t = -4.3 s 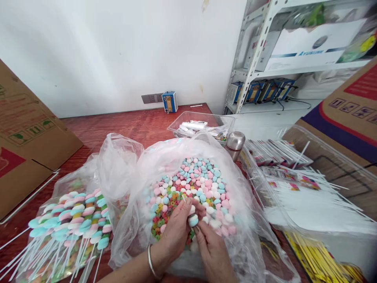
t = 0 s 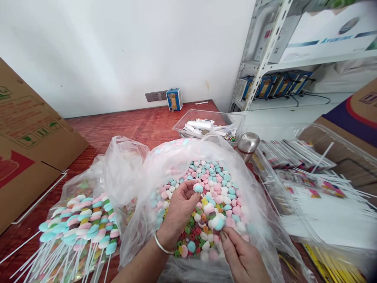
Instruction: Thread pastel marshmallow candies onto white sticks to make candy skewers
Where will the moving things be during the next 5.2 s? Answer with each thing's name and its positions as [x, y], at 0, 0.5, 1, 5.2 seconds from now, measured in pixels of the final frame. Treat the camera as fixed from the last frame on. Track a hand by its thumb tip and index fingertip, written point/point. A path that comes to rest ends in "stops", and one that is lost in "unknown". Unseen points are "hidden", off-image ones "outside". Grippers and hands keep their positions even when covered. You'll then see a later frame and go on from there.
left hand: [202, 192]/[199, 185] [204, 195]/[200, 187] [203, 196]/[201, 188] outside/[165, 265]
right hand: [222, 237]/[214, 239] [221, 233]/[212, 230] [219, 232]/[211, 233] outside

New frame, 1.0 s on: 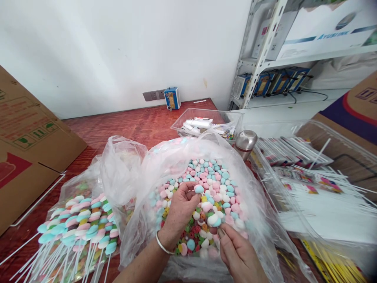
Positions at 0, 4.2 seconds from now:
left hand: [202, 194]/[199, 186] [156, 282]/[164, 263]
right hand: [217, 230]/[209, 230] outside

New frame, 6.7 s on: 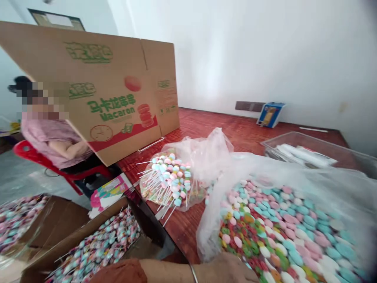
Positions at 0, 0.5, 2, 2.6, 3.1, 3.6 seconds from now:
large plastic bag of pastel candies: [286, 224] [291, 248] [275, 218] [277, 206] [277, 208] [274, 206]
left hand: outside [252, 271]/[259, 277] [308, 244]/[311, 235] [298, 238]/[301, 231] stops

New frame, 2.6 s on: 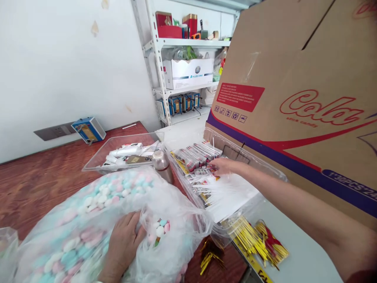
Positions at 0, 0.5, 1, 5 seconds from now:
large plastic bag of pastel candies: [109, 232] [110, 234] [109, 233] [119, 240]
stack of printed clear wrappers: [203, 171] [205, 164] [219, 140] hidden
right hand: [211, 173]/[210, 168] [209, 164]/[208, 161] [218, 151]/[218, 149] [207, 184]/[206, 178]

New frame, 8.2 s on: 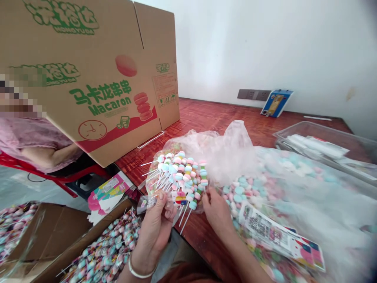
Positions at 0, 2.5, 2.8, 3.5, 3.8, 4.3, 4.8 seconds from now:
single printed clear wrapper: [162, 203] [296, 249] [268, 233] [277, 248] [276, 250] [275, 250] [253, 228]
candy skewer with green gummies: [201, 187] outside outside [336, 243] [308, 244] [324, 248] [334, 273]
left hand: [167, 192]/[164, 202] [306, 248]/[295, 240] [280, 238]/[273, 233] [285, 245]/[271, 239] [301, 261]/[284, 251] [293, 252]/[277, 250] [258, 224]/[249, 223]

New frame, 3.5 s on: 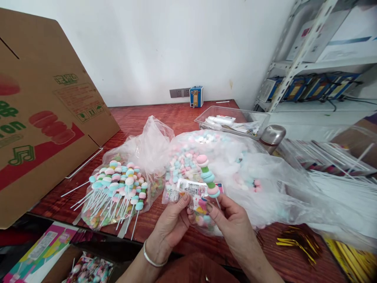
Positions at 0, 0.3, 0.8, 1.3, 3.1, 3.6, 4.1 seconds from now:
single printed clear wrapper: [185, 200] [189, 202] [188, 202] [178, 196] [173, 199] [174, 198] [177, 195]
candy skewer with green gummies: [208, 177] [205, 186] [211, 184] [215, 195] hidden hidden [210, 222]
left hand: [189, 195]/[188, 196] [197, 199]/[195, 199] [194, 196]/[192, 201] [179, 191]/[177, 193] [175, 192]/[176, 196] [174, 189]/[175, 194] [178, 188]/[179, 190]
right hand: [205, 203]/[203, 204] [206, 209]/[201, 202] [202, 207]/[202, 205] [218, 222]/[213, 213] unknown

